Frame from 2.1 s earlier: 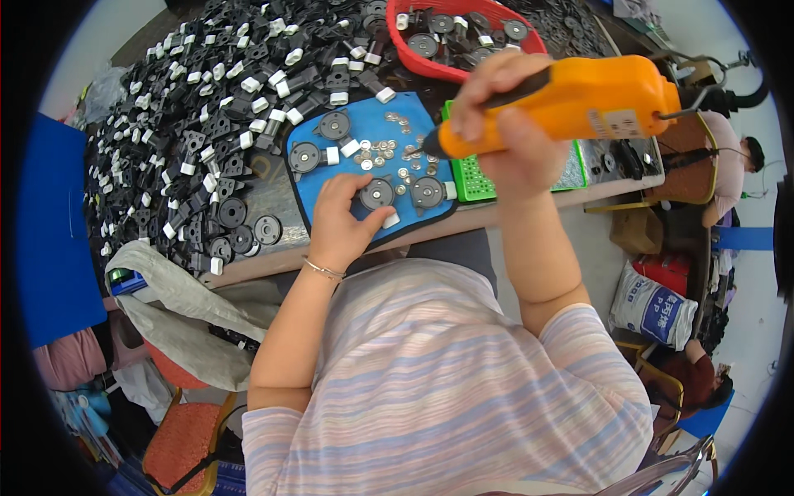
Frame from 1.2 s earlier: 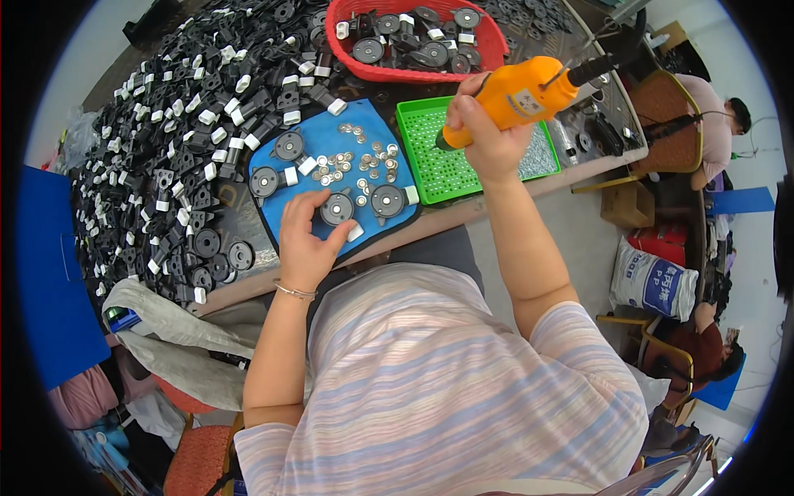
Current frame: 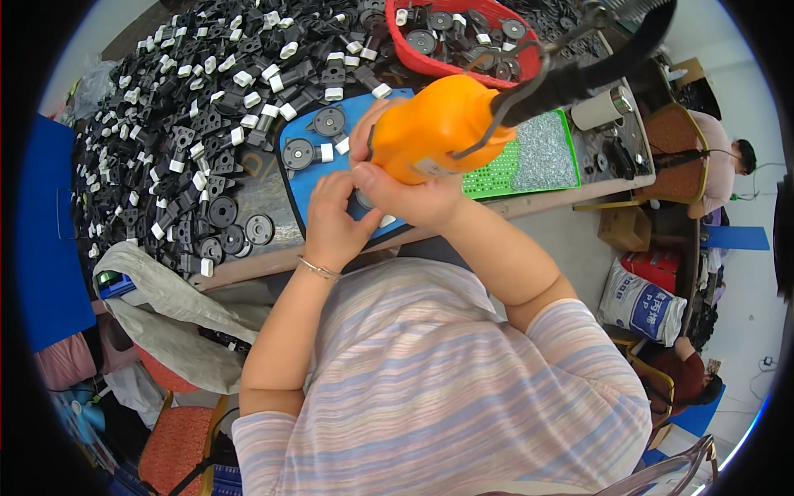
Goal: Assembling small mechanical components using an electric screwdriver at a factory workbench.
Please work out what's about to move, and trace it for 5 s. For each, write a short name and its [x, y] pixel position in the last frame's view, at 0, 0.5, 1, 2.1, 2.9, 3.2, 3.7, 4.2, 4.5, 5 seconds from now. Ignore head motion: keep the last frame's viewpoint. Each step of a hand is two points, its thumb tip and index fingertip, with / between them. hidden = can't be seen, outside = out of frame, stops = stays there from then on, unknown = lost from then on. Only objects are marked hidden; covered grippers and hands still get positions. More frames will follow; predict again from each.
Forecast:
orange electric screwdriver: [431, 134] [488, 144] [562, 114] [557, 117] [512, 152] [485, 153] [453, 154] [571, 136] [587, 122] [565, 113]
black round assembly with white tip: [298, 154] [298, 154] [298, 154] [298, 154] [298, 154] [298, 154] [298, 154] [298, 154] [303, 148] [314, 173]
right hand: [354, 171]/[364, 144] [406, 185]/[408, 146] [515, 107]/[526, 85] [512, 102]/[530, 90] [425, 177]/[436, 144] [398, 185]/[408, 153] [379, 194]/[387, 167] [515, 198]/[494, 139] [548, 114]/[561, 92] [524, 102]/[540, 87]

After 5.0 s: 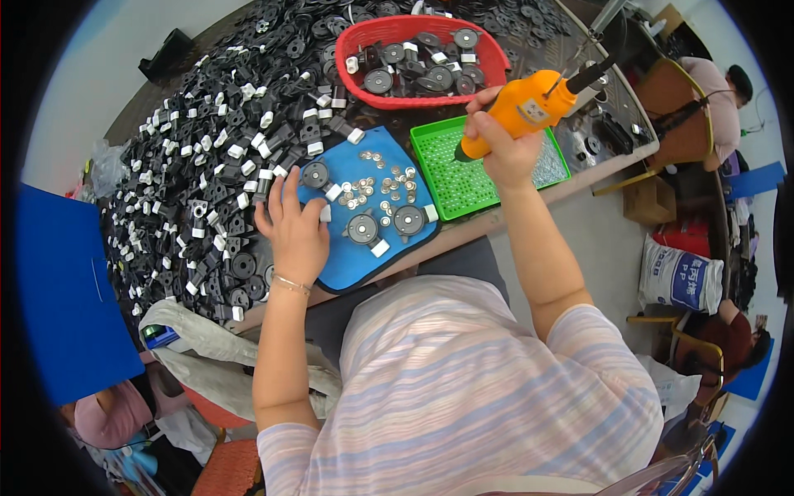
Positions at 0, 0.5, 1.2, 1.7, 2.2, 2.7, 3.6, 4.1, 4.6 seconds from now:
orange electric screwdriver: [519, 113] [513, 112] [457, 132] [323, 153] [298, 155] [512, 105] [521, 110] [535, 110] [388, 181]
black round assembly with white tip: [309, 223] [324, 242] [318, 232] [320, 230] [316, 240] [311, 243] [335, 240] stops
left hand: [317, 225]/[321, 209] [333, 253]/[339, 248] [338, 242]/[308, 210] [345, 238]/[323, 218] [342, 234]/[325, 221] [337, 258]/[309, 216] [355, 255]/[325, 233] [354, 251]/[332, 227] [360, 252]/[336, 227]
right hand: [475, 115]/[488, 94] [468, 116]/[480, 95] [392, 166]/[392, 133] [281, 195]/[280, 167] [268, 211]/[262, 180] [462, 110]/[469, 85] [479, 111]/[491, 91] [495, 111]/[498, 90] [325, 239]/[323, 204]

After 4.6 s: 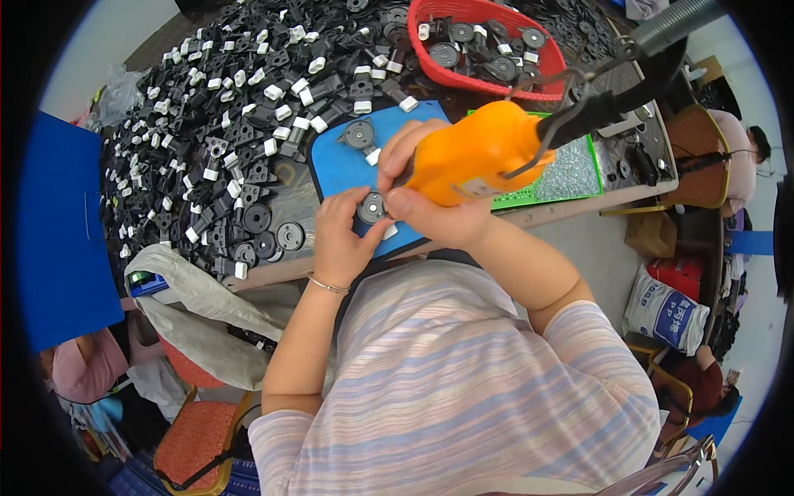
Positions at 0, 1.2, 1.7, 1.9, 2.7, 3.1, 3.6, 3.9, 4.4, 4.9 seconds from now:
orange electric screwdriver: [471, 156] [479, 150] [586, 112] [600, 113] [593, 123] [589, 116] [596, 132] [466, 154] [402, 151] [616, 184]
right hand: [386, 202]/[393, 164] [416, 220]/[404, 180] [506, 109]/[523, 82] [543, 103]/[558, 87] [539, 104]/[553, 91] [538, 101]/[551, 91] [546, 115]/[557, 96] [394, 179]/[401, 143] [347, 197]/[353, 163] [539, 177]/[526, 131]

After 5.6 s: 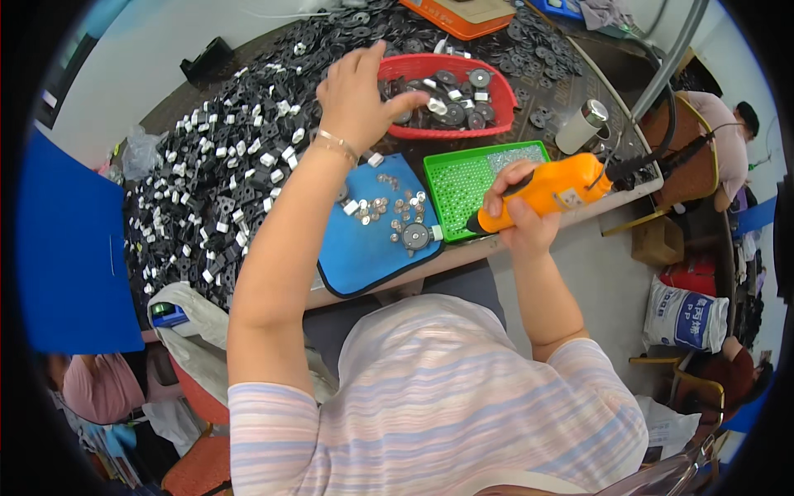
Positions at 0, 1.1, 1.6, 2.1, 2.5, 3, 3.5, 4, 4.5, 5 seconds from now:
orange electric screwdriver: [546, 192] [518, 203] [510, 182] [545, 165] [505, 172] stops
crumpled clear plastic bag: [141, 153] [141, 153] [141, 153] [141, 153] [141, 153] [141, 153] [141, 153] [141, 153] [126, 134] [196, 75]
handful of black and white plastic parts: hidden hidden hidden hidden hidden [149, 278] [173, 232] hidden hidden hidden
left hand: [420, 100]/[380, 47] [421, 203]/[412, 171] [370, 250]/[355, 230] [373, 247]/[356, 231] [222, 238]/[197, 235] [157, 278]/[149, 282] [182, 240]/[170, 229] [178, 158]/[168, 159] [146, 126]/[129, 134] [179, 104]/[177, 112]
right hand: [503, 205]/[515, 175] [479, 214]/[490, 191] [479, 190]/[491, 162] [526, 159]/[535, 134] [462, 264]/[497, 250] [402, 264]/[394, 245] [403, 264]/[397, 247] [408, 265]/[403, 249] [413, 274]/[407, 256] [447, 273]/[438, 262]

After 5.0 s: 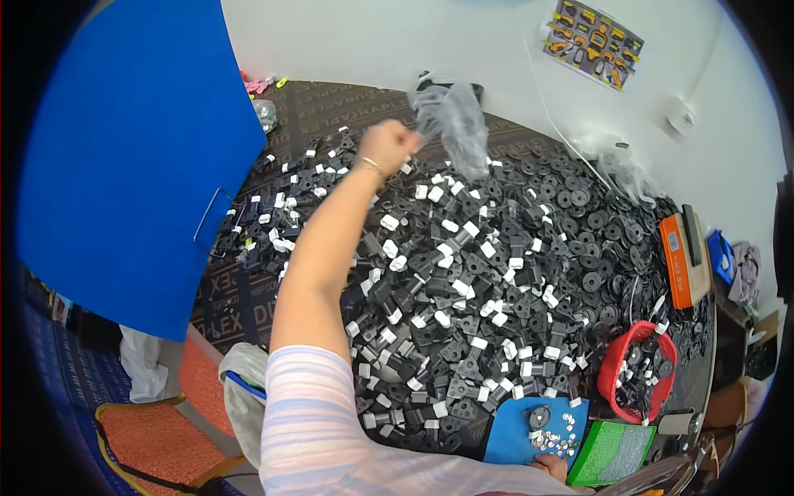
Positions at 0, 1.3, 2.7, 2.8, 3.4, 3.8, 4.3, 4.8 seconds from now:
crumpled clear plastic bag: [454, 122] [484, 127] stops
handful of black and white plastic parts: hidden [317, 175] [343, 136] [344, 138] [369, 181] [445, 205] hidden hidden
left hand: [419, 139]/[406, 142] [321, 166]/[315, 158] [357, 142]/[331, 123] [357, 143]/[334, 125] [376, 183]/[383, 171] [426, 195]/[440, 206] [413, 230]/[435, 211] [256, 220]/[239, 207]
right hand: [528, 473]/[529, 464] [531, 479]/[540, 473] [522, 487]/[533, 480] [522, 488]/[534, 480] [519, 483]/[529, 474] [517, 479]/[524, 468] [519, 476]/[526, 463] [525, 471]/[533, 458]

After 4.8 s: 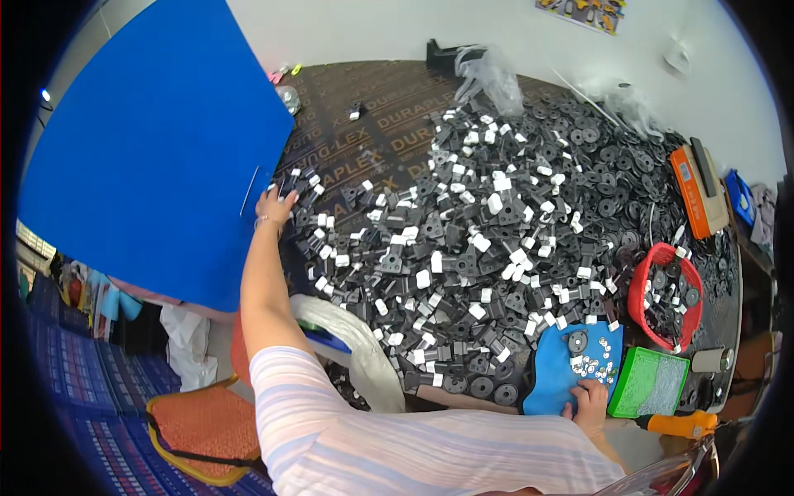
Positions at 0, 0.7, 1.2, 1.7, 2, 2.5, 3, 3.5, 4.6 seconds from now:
handful of black and white plastic parts: [293, 186] [308, 180] [312, 180] [385, 196] hidden hidden hidden hidden hidden
left hand: [292, 194]/[273, 186] [297, 191]/[301, 182] [323, 185]/[300, 170] [377, 199]/[378, 193] [420, 184]/[423, 179] [469, 271]/[472, 216] [457, 260]/[431, 210] [534, 353]/[536, 344] [557, 383]/[548, 343]
right hand: [567, 407]/[574, 392] [570, 408]/[576, 394] [569, 408]/[576, 394] [569, 405]/[576, 390] [569, 402]/[574, 388] [564, 399]/[569, 388] [555, 402]/[560, 393] [553, 410]/[557, 409] [564, 351]/[578, 337]

